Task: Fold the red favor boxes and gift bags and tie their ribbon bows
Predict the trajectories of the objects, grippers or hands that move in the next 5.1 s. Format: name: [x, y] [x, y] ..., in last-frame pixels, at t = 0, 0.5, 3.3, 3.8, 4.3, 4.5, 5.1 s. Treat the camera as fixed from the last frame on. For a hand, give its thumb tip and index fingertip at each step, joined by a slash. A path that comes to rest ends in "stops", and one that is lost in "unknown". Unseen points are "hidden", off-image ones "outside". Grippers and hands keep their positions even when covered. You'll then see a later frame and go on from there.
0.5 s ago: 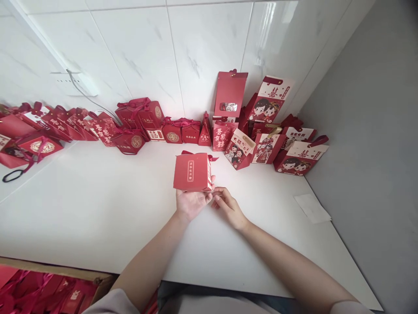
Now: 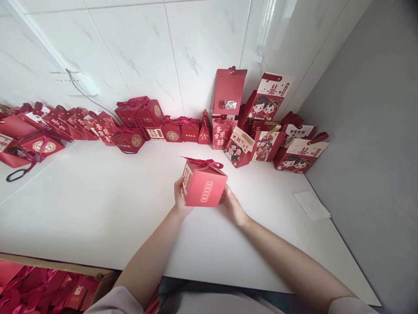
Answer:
red favor box with cream double-happiness panel: [204, 183] [212, 189] outside hidden hidden hidden hidden
left hand: [188, 176]/[203, 174] [192, 209]/[196, 180] outside unknown
right hand: [228, 188]/[213, 185] [233, 181]/[218, 175] [218, 203]/[215, 206] [217, 203]/[213, 206] [214, 202]/[211, 206] [213, 201]/[210, 206] [210, 197]/[207, 204]

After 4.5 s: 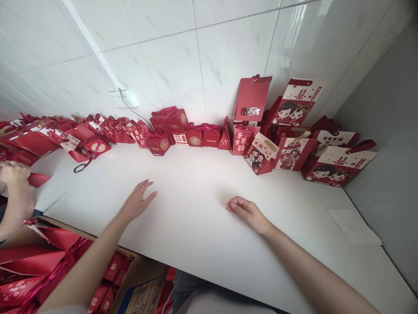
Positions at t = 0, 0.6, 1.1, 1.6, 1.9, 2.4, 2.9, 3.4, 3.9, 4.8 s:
red favor box with gold emblem and ribbon bow: [211, 136] [211, 136] [211, 130] [211, 163] [230, 202] stops
left hand: [155, 193]/[153, 184] [213, 144]/[210, 136] [218, 136]/[202, 126] [208, 173]/[201, 148] [212, 187]/[218, 173] [219, 199]/[226, 191] [226, 203]/[221, 201] [225, 200]/[228, 192] [228, 204]/[220, 201] [229, 197]/[218, 204]
right hand: [232, 203]/[228, 208] [230, 199]/[226, 205] [230, 196]/[227, 203] [232, 196]/[229, 201] [262, 184]/[259, 185] [258, 201]/[253, 198] [246, 199]/[248, 205] [253, 192]/[255, 207] [246, 200]/[249, 211] [245, 199]/[250, 213]

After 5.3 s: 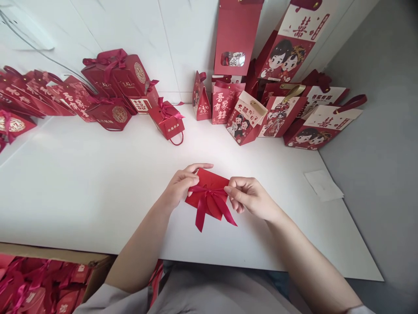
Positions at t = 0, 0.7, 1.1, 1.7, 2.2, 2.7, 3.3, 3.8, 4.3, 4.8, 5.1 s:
red favor box with gold emblem and ribbon bow: [209, 194] [209, 191] [208, 192] [212, 198] [212, 198] [212, 201] [217, 205] [220, 206] [221, 206] [220, 205] [217, 204]
left hand: [200, 180]/[186, 194] [179, 187]/[178, 200] [202, 210]/[204, 222] [188, 207]/[186, 222] [185, 200]/[191, 213] [190, 209]/[187, 221] [191, 212]/[186, 222] [220, 201]/[216, 197] [215, 204]/[218, 203] [206, 201]/[204, 200] [207, 196]/[200, 203]
right hand: [223, 188]/[233, 201] [221, 187]/[228, 198] [220, 190]/[226, 203] [225, 186]/[227, 202] [229, 182]/[232, 197] [226, 190]/[229, 204] [226, 186]/[236, 206] [227, 189]/[235, 203] [227, 187]/[234, 201] [245, 188]/[252, 204] [237, 228]/[251, 240]

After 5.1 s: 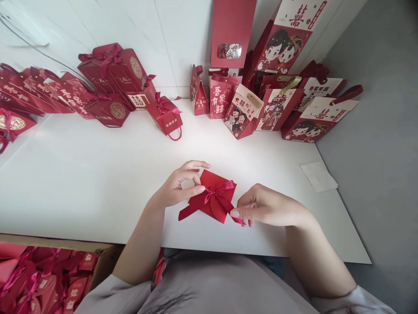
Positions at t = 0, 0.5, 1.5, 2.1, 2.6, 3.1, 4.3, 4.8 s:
left hand: [204, 187]/[197, 194] [202, 188]/[191, 197] [203, 193]/[196, 199] [203, 190]/[195, 199] [199, 185]/[193, 197] [205, 183]/[190, 196] [203, 184]/[199, 196] [185, 185]/[193, 172]
right hand: [231, 216]/[245, 227] [227, 203]/[236, 214] [234, 179]/[238, 189] [225, 191]/[229, 197] [224, 184]/[234, 196] [223, 186]/[234, 198] [223, 179]/[223, 192] [237, 181]/[233, 176]

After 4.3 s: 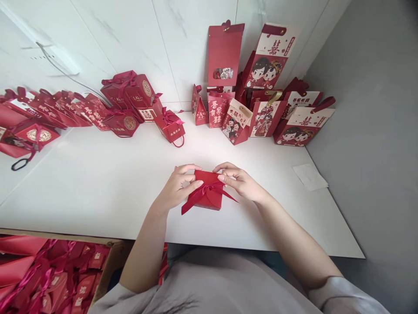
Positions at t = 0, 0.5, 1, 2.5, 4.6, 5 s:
red favor box with gold emblem and ribbon bow: [207, 189] [206, 190] [202, 186] [212, 166] hidden hidden
left hand: [202, 181]/[199, 193] [187, 182]/[194, 172] [202, 207]/[202, 177] [195, 161]/[207, 158] outside [64, 293]/[74, 276]
right hand: [219, 176]/[220, 188] [232, 179]/[228, 175] [219, 196]/[223, 195] [220, 176]/[225, 154] [219, 180]/[224, 195] [215, 179]/[222, 192]

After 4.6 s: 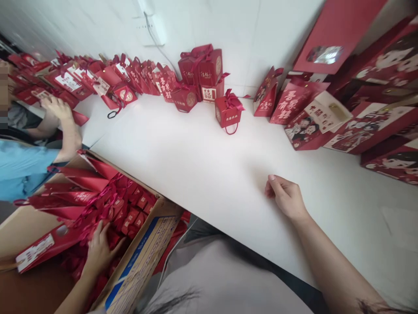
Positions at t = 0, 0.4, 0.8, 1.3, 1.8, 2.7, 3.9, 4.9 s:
red favor box with bow and cord handles: [229, 111] [229, 111] [229, 111] [233, 107] [265, 169] [265, 173] [263, 171] [266, 164]
left hand: [124, 238]/[110, 221] [123, 208]/[129, 200] [195, 130]/[194, 120] [235, 92]/[229, 93] [254, 153]/[260, 147] [263, 164]/[251, 171] [264, 158]/[263, 169] [267, 161]/[257, 161]
right hand: [269, 176]/[268, 193] [265, 173]/[266, 190] [262, 172]/[264, 188] [263, 171]/[268, 186] [301, 171]/[297, 178] [281, 176]/[280, 175] [234, 191]/[237, 176] [258, 186]/[247, 180]

